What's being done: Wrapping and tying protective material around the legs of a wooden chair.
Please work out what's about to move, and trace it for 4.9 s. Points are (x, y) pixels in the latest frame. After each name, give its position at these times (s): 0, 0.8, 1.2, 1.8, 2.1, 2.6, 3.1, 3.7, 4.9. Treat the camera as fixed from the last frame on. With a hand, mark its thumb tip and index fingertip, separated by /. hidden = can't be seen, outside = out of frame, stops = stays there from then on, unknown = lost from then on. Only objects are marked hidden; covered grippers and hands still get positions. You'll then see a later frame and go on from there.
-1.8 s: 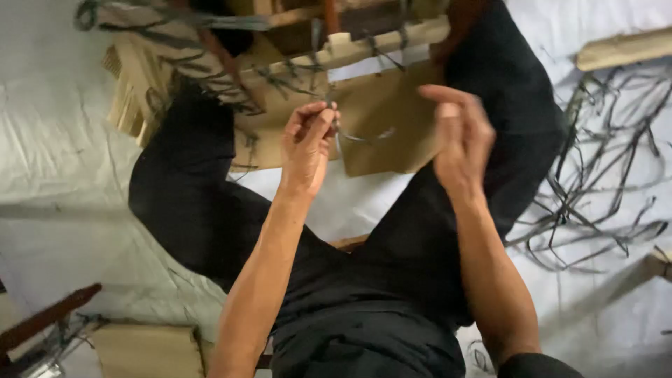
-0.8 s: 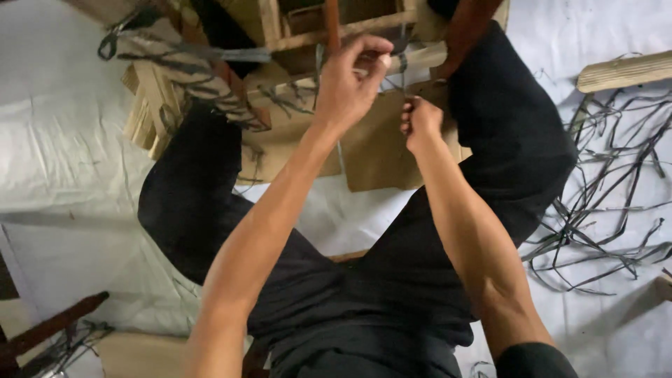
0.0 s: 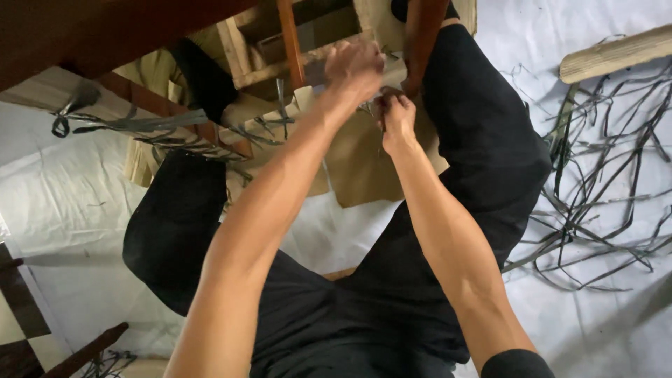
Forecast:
short gray plastic tie: (382, 90) (397, 88) (396, 90) (396, 76) (404, 75) (402, 73) (412, 65) (415, 63) (401, 66)
left hand: (380, 55)/(375, 53) (393, 66)/(388, 66) (393, 63)/(384, 65) (392, 81)/(393, 76) (396, 80)/(396, 74) (397, 88)/(395, 81) (407, 56)/(408, 52) (406, 72)/(410, 56) (401, 54)/(389, 57)
right hand: (389, 94)/(382, 94) (396, 98)/(389, 104) (399, 100)/(396, 104) (400, 79)/(408, 80) (409, 72)/(414, 79) (406, 66)/(405, 69) (405, 67)/(397, 76) (408, 65)/(399, 80) (399, 78)/(402, 72)

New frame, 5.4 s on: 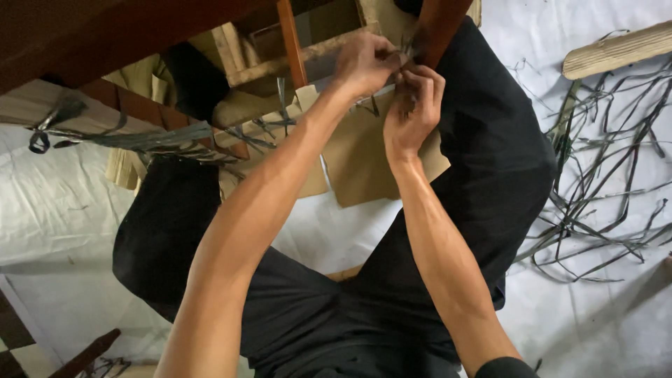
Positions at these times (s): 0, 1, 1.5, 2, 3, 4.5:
short gray plastic tie: (403, 61) (408, 76) (402, 76) (401, 74) (411, 72) (405, 81)
left hand: (405, 57)/(397, 60) (401, 83)/(407, 71) (399, 80)/(398, 71) (381, 63)/(382, 64) (390, 68)/(391, 69) (399, 66)/(390, 61)

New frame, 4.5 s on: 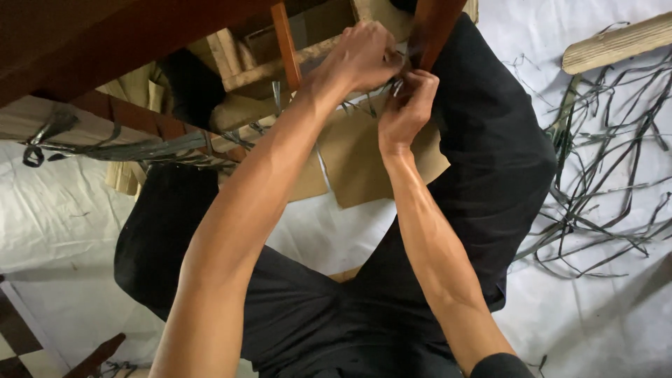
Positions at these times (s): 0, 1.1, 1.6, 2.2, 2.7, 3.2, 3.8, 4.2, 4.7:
short gray plastic tie: (402, 76) (402, 79) (403, 77) (405, 77) (405, 73) (402, 75) (399, 72) (391, 78) (377, 102)
left hand: (396, 60)/(386, 56) (393, 66)/(380, 51) (395, 68)/(382, 54) (393, 72)/(389, 64) (399, 59)/(379, 71) (393, 69)/(380, 55) (400, 65)/(384, 66) (388, 44)/(383, 46) (245, 226)/(247, 222)
right hand: (400, 85)/(407, 75) (406, 88)/(406, 81) (406, 85)/(406, 79) (401, 81)/(408, 77) (400, 81)/(410, 75) (402, 91)/(406, 81) (399, 83)/(402, 81) (393, 90)/(398, 85) (371, 136)/(374, 141)

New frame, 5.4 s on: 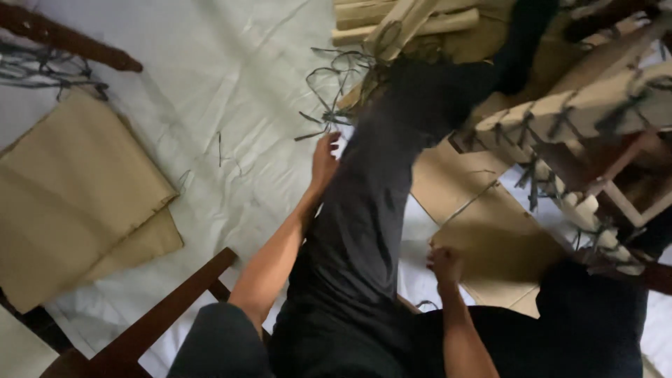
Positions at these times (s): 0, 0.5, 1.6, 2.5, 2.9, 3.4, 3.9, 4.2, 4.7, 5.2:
wide corrugated cardboard strip: (362, 13) (362, 13) (362, 13) (362, 13) outside outside (453, 103) outside outside outside
folded corrugated cardboard piece: (399, 29) (411, 23) (395, 49) (395, 49) (395, 49) (395, 49) hidden hidden hidden hidden
narrow rolled cardboard strip: (425, 27) (425, 27) (386, 19) outside outside outside outside outside hidden hidden
left hand: (332, 153)/(337, 131) (382, 57)/(378, 46) (369, 36)/(357, 3) (399, 14)/outside (400, 10)/outside outside (317, 36)/outside (411, 285)/(413, 278) outside outside
right hand: (437, 247)/(432, 248) (418, 250)/(415, 258) (412, 251)/(407, 260) (412, 255)/(403, 262) (409, 253)/(402, 260) (404, 252)/(402, 255) (464, 257)/(472, 254) outside outside outside

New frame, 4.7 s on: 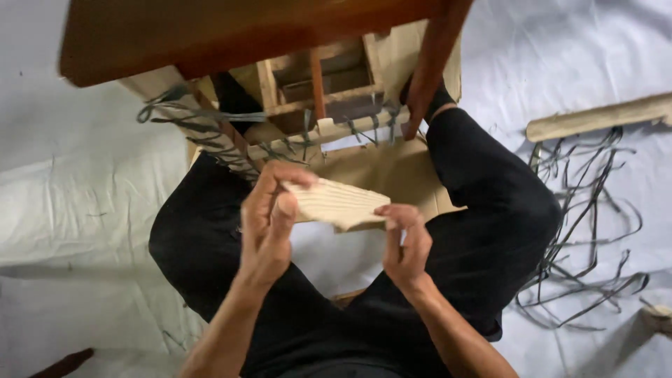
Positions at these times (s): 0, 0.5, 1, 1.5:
wide corrugated cardboard strip: (334, 203) (411, 161) (500, 82) (448, 52)
left hand: (294, 188)/(311, 191) (405, 178)/(398, 166) (441, 141)/(426, 114) (372, 222)/(362, 204)
right hand: (389, 217)/(386, 216) (396, 200)/(421, 174) (456, 115)/(472, 107) (437, 73)/(448, 60)

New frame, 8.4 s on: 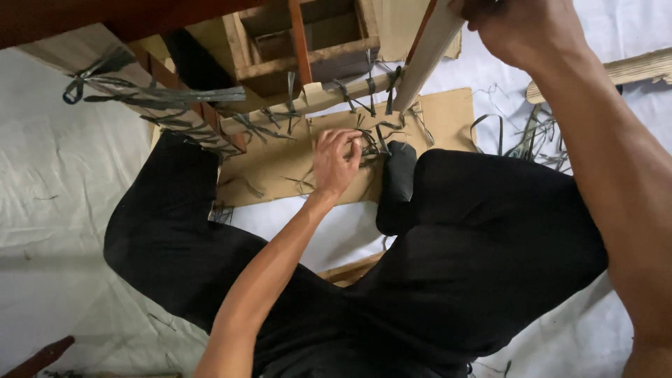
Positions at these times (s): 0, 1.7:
gray plastic tie: (368, 147) (451, 36)
left hand: (359, 142)/(359, 135) (469, 3)/outside
right hand: (473, 3)/(469, 10) outside

